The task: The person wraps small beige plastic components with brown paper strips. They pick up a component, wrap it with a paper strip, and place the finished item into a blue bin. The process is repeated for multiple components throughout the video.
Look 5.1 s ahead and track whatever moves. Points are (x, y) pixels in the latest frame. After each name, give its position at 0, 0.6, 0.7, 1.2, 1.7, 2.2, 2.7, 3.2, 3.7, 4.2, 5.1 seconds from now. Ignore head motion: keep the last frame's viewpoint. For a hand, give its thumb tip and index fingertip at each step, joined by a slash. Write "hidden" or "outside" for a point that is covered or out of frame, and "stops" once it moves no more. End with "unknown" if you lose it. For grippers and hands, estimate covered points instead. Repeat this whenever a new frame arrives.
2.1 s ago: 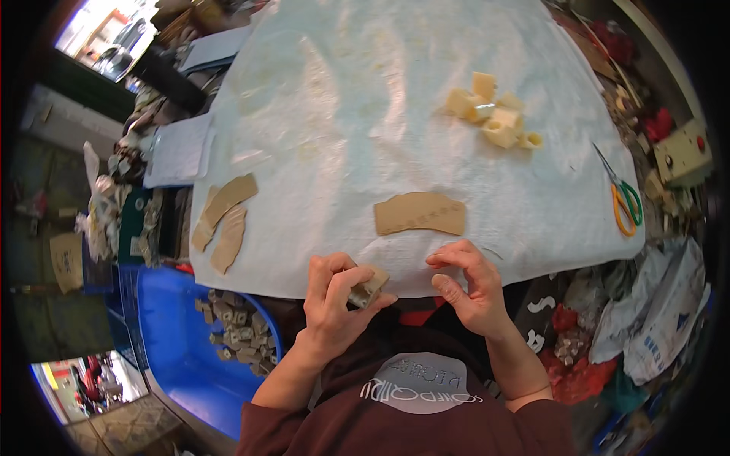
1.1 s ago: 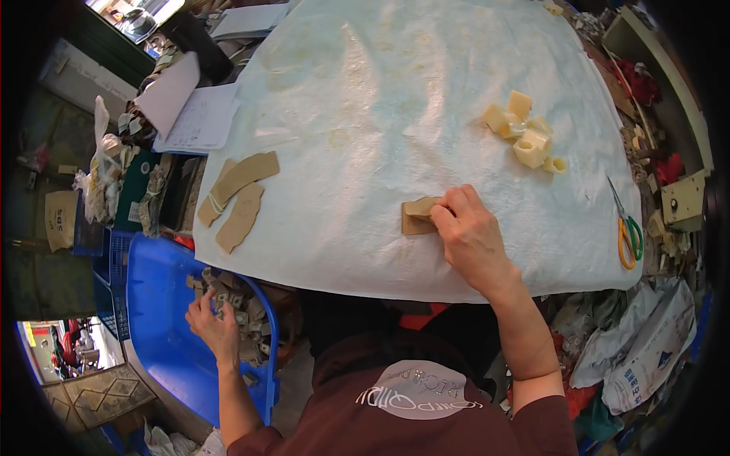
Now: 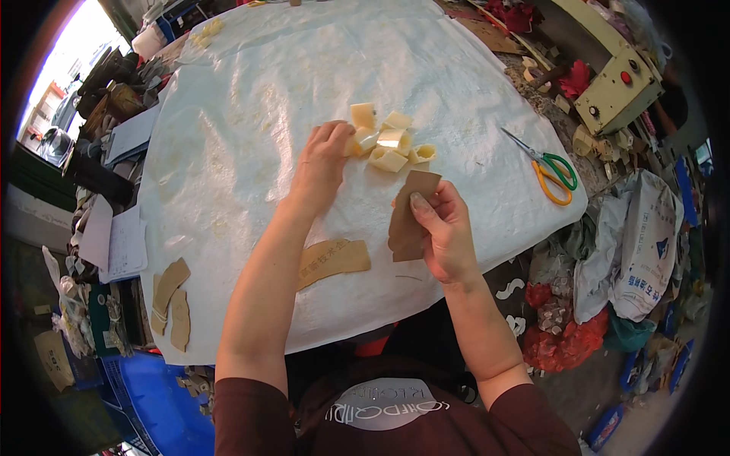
beige plastic component: (352, 144) (306, 135) (313, 143) (337, 320) (342, 340) (345, 341) (351, 342) (352, 338) (356, 331) (358, 348) (370, 345)
brown paper strip: (411, 214) (406, 210) (408, 211) (382, 326) (377, 339) (376, 336) (380, 328) (384, 330) (384, 321) (405, 319) (400, 329)
left hand: (343, 158)/(353, 133) (314, 134)/(312, 120) (321, 155)/(320, 127) (348, 338)/(332, 298) (358, 351)/(351, 322) (362, 352)/(352, 321) (366, 351)/(358, 321) (372, 353)/(364, 318) (362, 347)/(350, 327) (366, 366)/(358, 350) (376, 363)/(367, 354)
right hand: (414, 198)/(412, 187) (421, 187)/(416, 182) (421, 190)/(415, 185) (377, 334)/(380, 322) (367, 348)/(374, 337) (368, 345)/(377, 338) (367, 337)/(367, 320) (376, 346)/(366, 314) (368, 356)/(370, 333) (385, 337)/(387, 329) (385, 345)/(390, 333)

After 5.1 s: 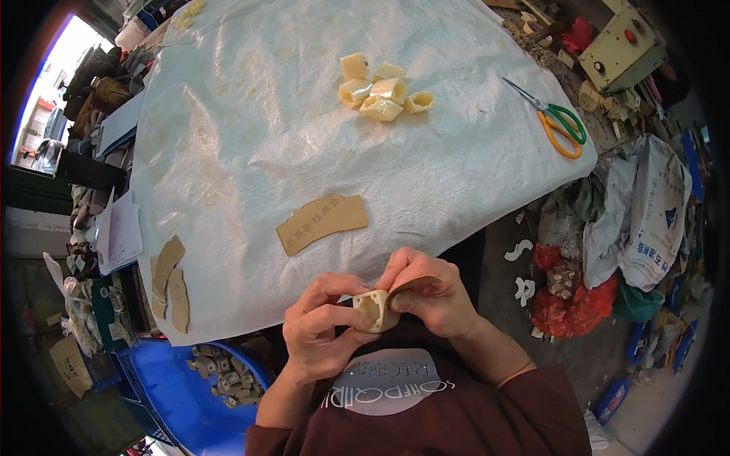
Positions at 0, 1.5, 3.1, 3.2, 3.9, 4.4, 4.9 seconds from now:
beige plastic component: (371, 310) (370, 286) (387, 291) (386, 292) (370, 292) (371, 296) (368, 286)
brown paper strip: (405, 292) (393, 292) (398, 305) (397, 306) (388, 285) (392, 291) (390, 283)
left hand: (379, 329)/(368, 320) (401, 302)/(353, 254) (391, 328)/(384, 254) (396, 326)/(377, 246) (367, 301)/(378, 258) (351, 286)/(385, 270) (339, 272)/(373, 248)
right hand: (388, 310)/(393, 295) (391, 293)/(399, 275) (390, 320)/(364, 273) (384, 319)/(363, 271) (389, 303)/(364, 274) (381, 320)/(367, 276) (368, 305)/(367, 264)

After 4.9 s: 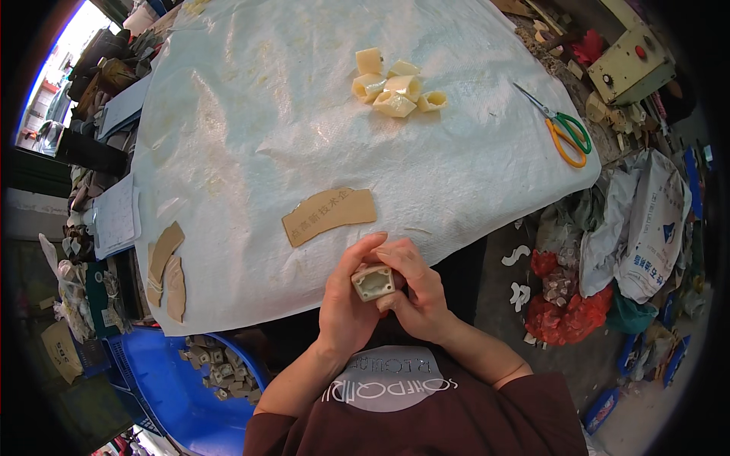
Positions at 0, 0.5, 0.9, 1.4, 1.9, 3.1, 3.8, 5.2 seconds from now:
beige plastic component: (373, 282) (370, 282) (373, 258) (388, 265) (385, 275) (393, 289) (393, 289) (384, 284)
brown paper strip: (396, 279) (374, 269) (377, 259) (388, 255) (385, 264) hidden hidden (383, 287)
left hand: (345, 265)/(379, 243) (329, 257)/(374, 233) (370, 280)/(347, 226) (380, 280)/(382, 237) (371, 277)/(386, 248) (392, 295)/(404, 267) (377, 268)/(395, 249) (361, 260)/(386, 255)
right hand: (372, 301)/(374, 259) (370, 304)/(371, 274) (385, 283)/(381, 236) (398, 275)/(392, 249) (401, 276)/(393, 261) (401, 269)/(380, 274) (410, 271)/(375, 263) (394, 292)/(394, 272)

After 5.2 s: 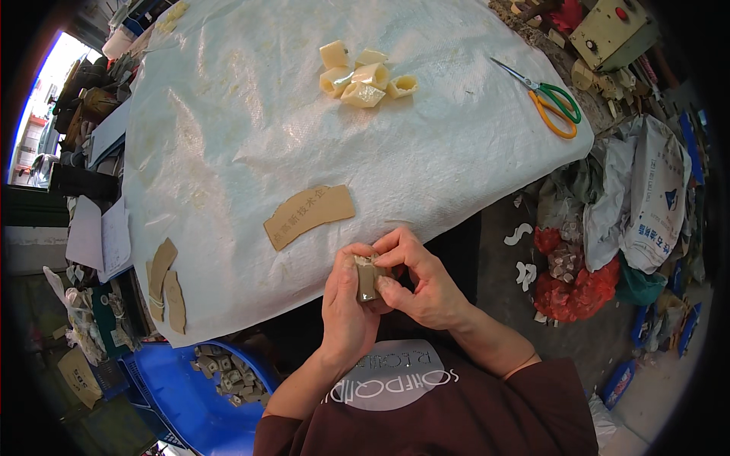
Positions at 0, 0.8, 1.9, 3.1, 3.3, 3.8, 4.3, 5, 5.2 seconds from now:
beige plastic component: (370, 279) (366, 276) (373, 286) (353, 290) (361, 286) (367, 285) (369, 283) (362, 286) (366, 290)
brown paper strip: (368, 283) (366, 279) (373, 289) (353, 292) (361, 288) (367, 288) (369, 286) (361, 288) (365, 293)
left hand: (343, 258)/(369, 250) (336, 252)/(370, 248) (350, 262)/(380, 259) (325, 260)/(365, 256) (329, 259)/(365, 257) (330, 265)/(364, 255) (339, 266)/(368, 257) (328, 260)/(365, 259) (337, 262)/(371, 264)
right hand: (380, 287)/(377, 267) (380, 301)/(370, 259) (377, 310)/(372, 271) (369, 326)/(353, 270) (369, 321)/(358, 271) (377, 305)/(366, 272) (381, 294)/(371, 274) (384, 287)/(360, 261) (384, 286)/(364, 275)

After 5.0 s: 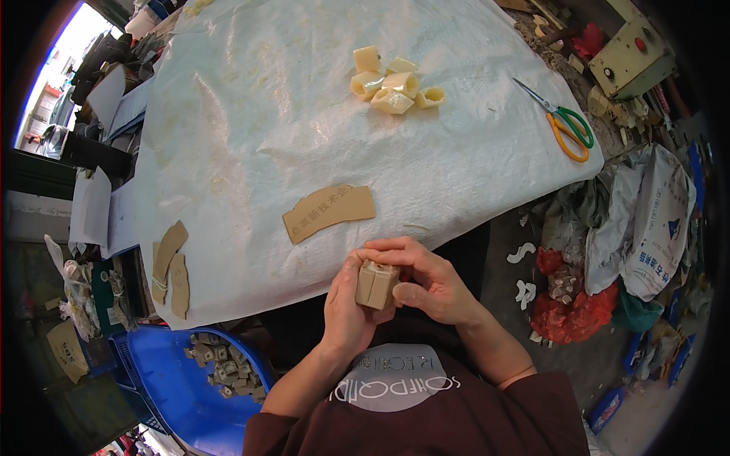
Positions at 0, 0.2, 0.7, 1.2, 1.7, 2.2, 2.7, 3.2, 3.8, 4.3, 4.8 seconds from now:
beige plastic component: (376, 285) (380, 290) (372, 288) (272, 317) hidden hidden hidden hidden hidden hidden hidden
brown paper strip: (375, 287) (379, 292) (370, 290) (275, 321) hidden hidden hidden hidden hidden hidden hidden
brown paper strip with printed characters: (327, 207) (327, 207) (327, 207) (327, 207) (313, 214) (309, 210) (318, 205) (315, 203) (331, 191) (446, 114) (437, 119)
left hand: (344, 257)/(381, 260) (353, 260)/(386, 265) (348, 256)/(387, 269) (240, 315)/(263, 290) (223, 372)/(205, 361) (262, 276)/(260, 259) (298, 263)/(300, 245) (319, 245)/(304, 225) (321, 246)/(308, 228) (295, 282)/(277, 259) (254, 375)/(232, 368)
right hand: (399, 287)/(377, 261) (399, 287)/(379, 275) (391, 261)/(374, 270) (361, 251)/(362, 220) (328, 232)/(331, 217) (323, 218)/(327, 207) (336, 203)/(331, 204) (340, 209)/(327, 199) (337, 191)/(330, 186) (468, 104)/(449, 95) (458, 105)/(442, 99)

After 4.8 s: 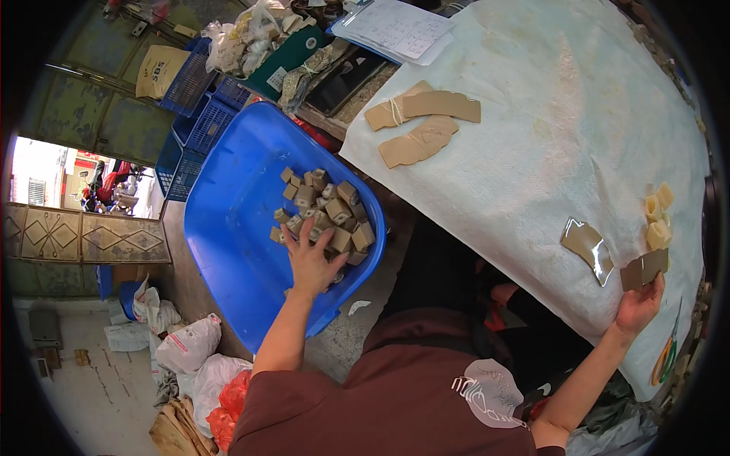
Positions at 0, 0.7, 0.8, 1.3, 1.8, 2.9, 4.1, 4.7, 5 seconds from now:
brown paper strip with printed characters: (644, 268) (645, 269) (645, 269) (644, 269) (643, 269) (644, 269) (662, 306) (650, 313) (648, 313)
left hand: (339, 255)/(331, 231) (322, 261)/(323, 225) (317, 256)/(329, 217) (331, 243)/(332, 213) (342, 231)/(331, 206) (352, 226)/(339, 220) (340, 210)/(329, 187) (646, 212)/(660, 202) (654, 201)/(661, 177)
right hand: (661, 278)/(659, 264) (660, 278)/(660, 265) (660, 276)/(660, 265) (659, 276)/(658, 267) (660, 276)/(658, 267) (658, 276)/(658, 268) (672, 321)/(680, 312) (656, 311)/(654, 305) (652, 310)/(650, 304)

